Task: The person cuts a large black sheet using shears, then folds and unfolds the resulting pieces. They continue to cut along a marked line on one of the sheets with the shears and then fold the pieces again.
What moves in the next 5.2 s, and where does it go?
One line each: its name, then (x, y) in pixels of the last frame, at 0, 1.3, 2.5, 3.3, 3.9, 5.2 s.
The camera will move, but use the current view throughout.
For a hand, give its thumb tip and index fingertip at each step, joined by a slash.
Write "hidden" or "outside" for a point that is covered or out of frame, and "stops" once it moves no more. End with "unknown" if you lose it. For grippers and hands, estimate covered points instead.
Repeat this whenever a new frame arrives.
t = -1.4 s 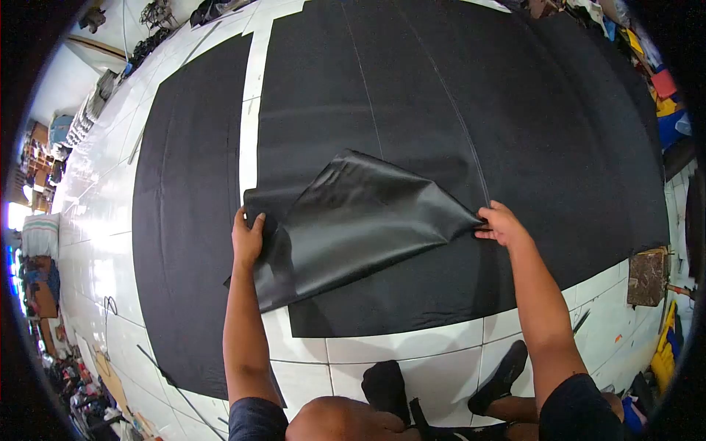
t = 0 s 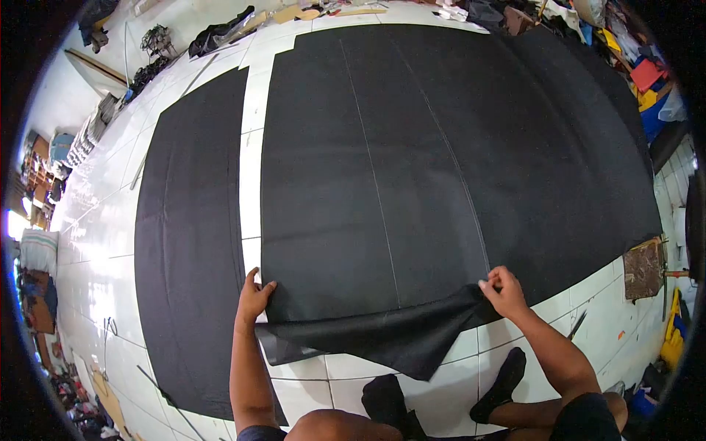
black sheet panel: (386, 334) (382, 179) (378, 222) (382, 223) (403, 227) (384, 174)
left hand: (271, 287)/(257, 270) (292, 258)/(278, 254) (292, 321)/(287, 321) (295, 325)/(279, 318) (289, 323)/(286, 319) (293, 334)/(285, 320)
right hand: (483, 289)/(491, 275) (489, 243)/(502, 239) (498, 280)/(507, 267) (493, 282)/(501, 271) (499, 277)/(506, 272) (499, 267)/(504, 275)

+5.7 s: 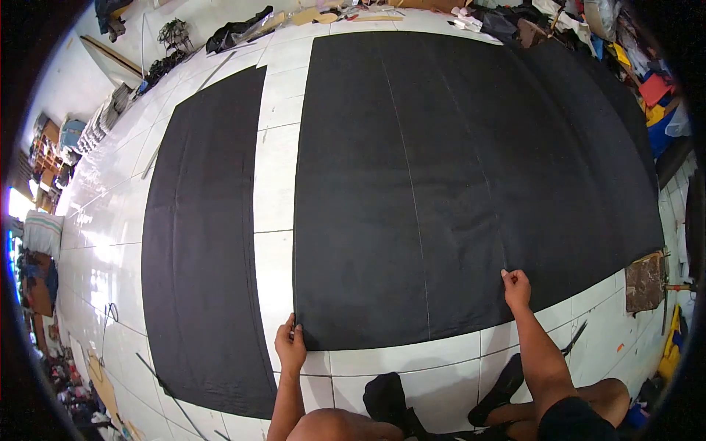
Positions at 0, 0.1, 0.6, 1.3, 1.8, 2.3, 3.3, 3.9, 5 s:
black sheet panel: (399, 176) (399, 177) (408, 195) (417, 215) (412, 195) (406, 196) (474, 222) stops
black-handled shears: (574, 340) (574, 340) (574, 340) (574, 340) (574, 340) (574, 340) (576, 346) (552, 339) (518, 343)
left hand: (299, 327)/(292, 315) (300, 328)/(293, 315) (295, 327)/(291, 315) (297, 323)/(292, 310) (298, 327)/(292, 314) (295, 324)/(289, 313) (413, 290)/(416, 267) (502, 318)/(509, 301) (503, 320)/(506, 313)
right hand: (504, 272)/(509, 279) (504, 271)/(509, 278) (500, 273)/(511, 278) (501, 295)/(511, 295) (524, 290)/(530, 277) (581, 329)/(586, 318) (554, 357)/(563, 363) (537, 363)/(538, 359) (520, 365)/(520, 374)

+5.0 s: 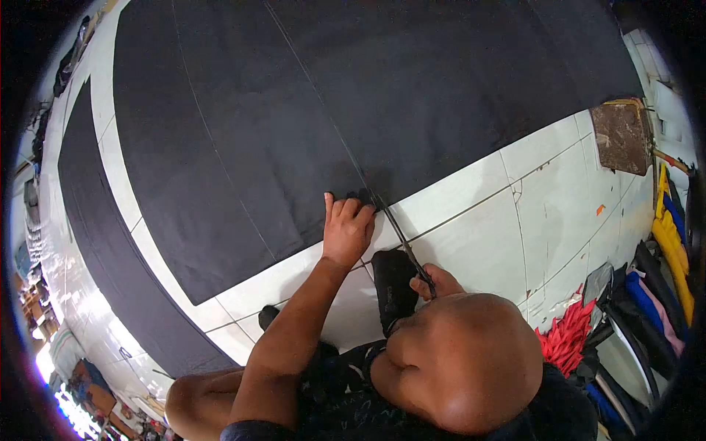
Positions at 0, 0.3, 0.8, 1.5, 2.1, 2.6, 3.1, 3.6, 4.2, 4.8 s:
black-handled shears: (406, 245) (403, 247) (399, 247) (394, 234) (388, 220) (383, 214) (382, 212) (378, 207) (367, 182) (344, 139)
left hand: (370, 218)/(370, 209) (373, 216)/(373, 209) (373, 214)/(372, 212) (373, 215)/(373, 212) (370, 217)/(371, 212) (371, 221)/(371, 211) (370, 231)/(374, 204) stops
right hand: (410, 281)/(422, 288) (401, 281)/(415, 287) (396, 279)/(411, 284) (392, 265)/(409, 274) (383, 251)/(400, 258) (380, 245)/(397, 256) (379, 242)/(397, 255) (374, 238)/(392, 247) (363, 210)/(384, 221) (337, 167)/(366, 182)

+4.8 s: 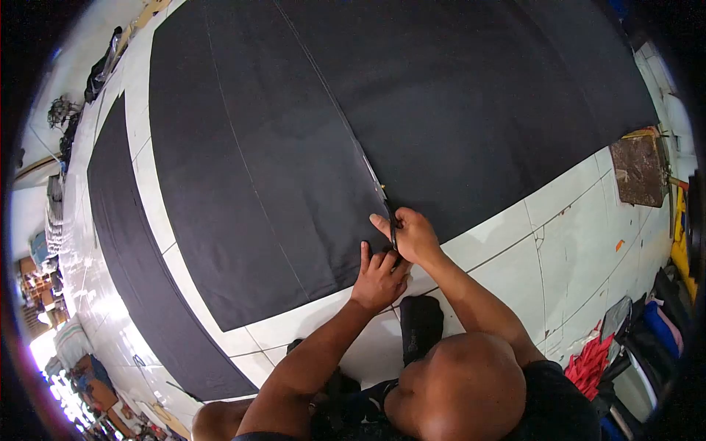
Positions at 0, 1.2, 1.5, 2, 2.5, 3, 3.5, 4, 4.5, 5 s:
black-handled shears: (382, 194) (349, 130) (341, 114) (322, 77) (307, 51) (297, 35) (299, 35) (301, 37) (292, 26) (278, 4)
left hand: (403, 280)/(408, 260) (403, 279)/(409, 253) (402, 281)/(410, 254) (403, 283)/(410, 253) (405, 283)/(411, 251) (404, 276)/(409, 250) (295, 79)/(275, 69) (296, 78)/(274, 71) (299, 87)/(278, 80) (300, 87)/(278, 78)
right hand: (374, 220)/(400, 234) (340, 153)/(369, 170) (332, 135)/(360, 152) (312, 93)/(336, 106) (295, 64)/(319, 77) (285, 46)/(308, 60) (288, 45)/(306, 60) (292, 48)/(313, 63) (283, 34)/(301, 45) (270, 11)/(287, 21)

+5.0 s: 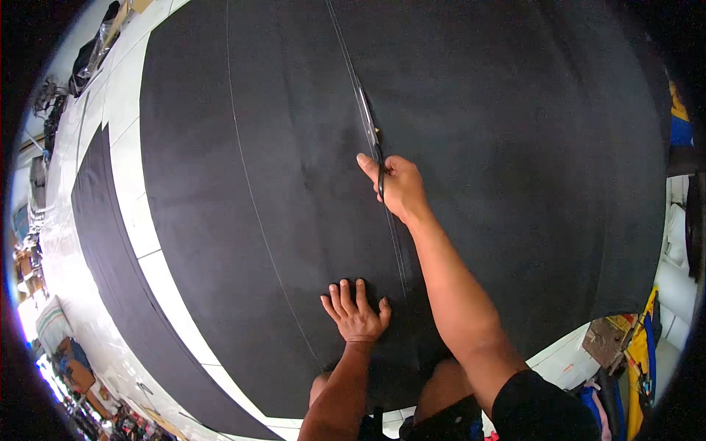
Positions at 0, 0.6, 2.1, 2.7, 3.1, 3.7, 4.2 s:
black-handled shears: (374, 139) (367, 110) outside outside outside stops
left hand: (381, 299)/(357, 281) (322, 150)/(295, 137) (320, 99)/(297, 78) (321, 102)/(299, 84) stops
right hand: (361, 158)/(381, 184) (352, 126)/(370, 152) (317, 8)/(335, 30) outside outside stops

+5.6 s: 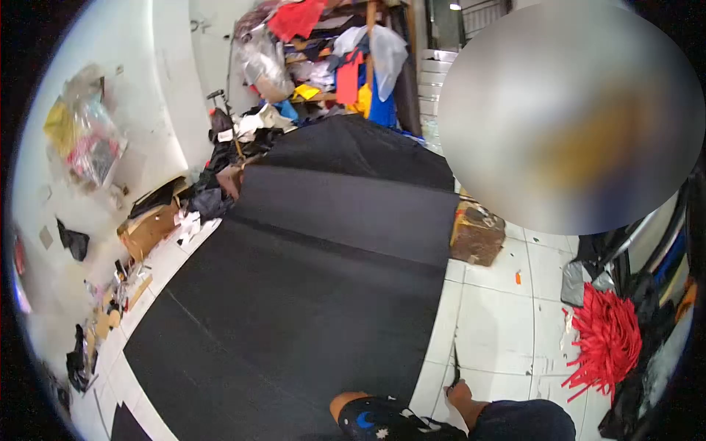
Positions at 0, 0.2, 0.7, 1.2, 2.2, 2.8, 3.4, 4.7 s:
black sheet panel: (199, 386) (199, 386) (199, 386) outside outside outside hidden outside

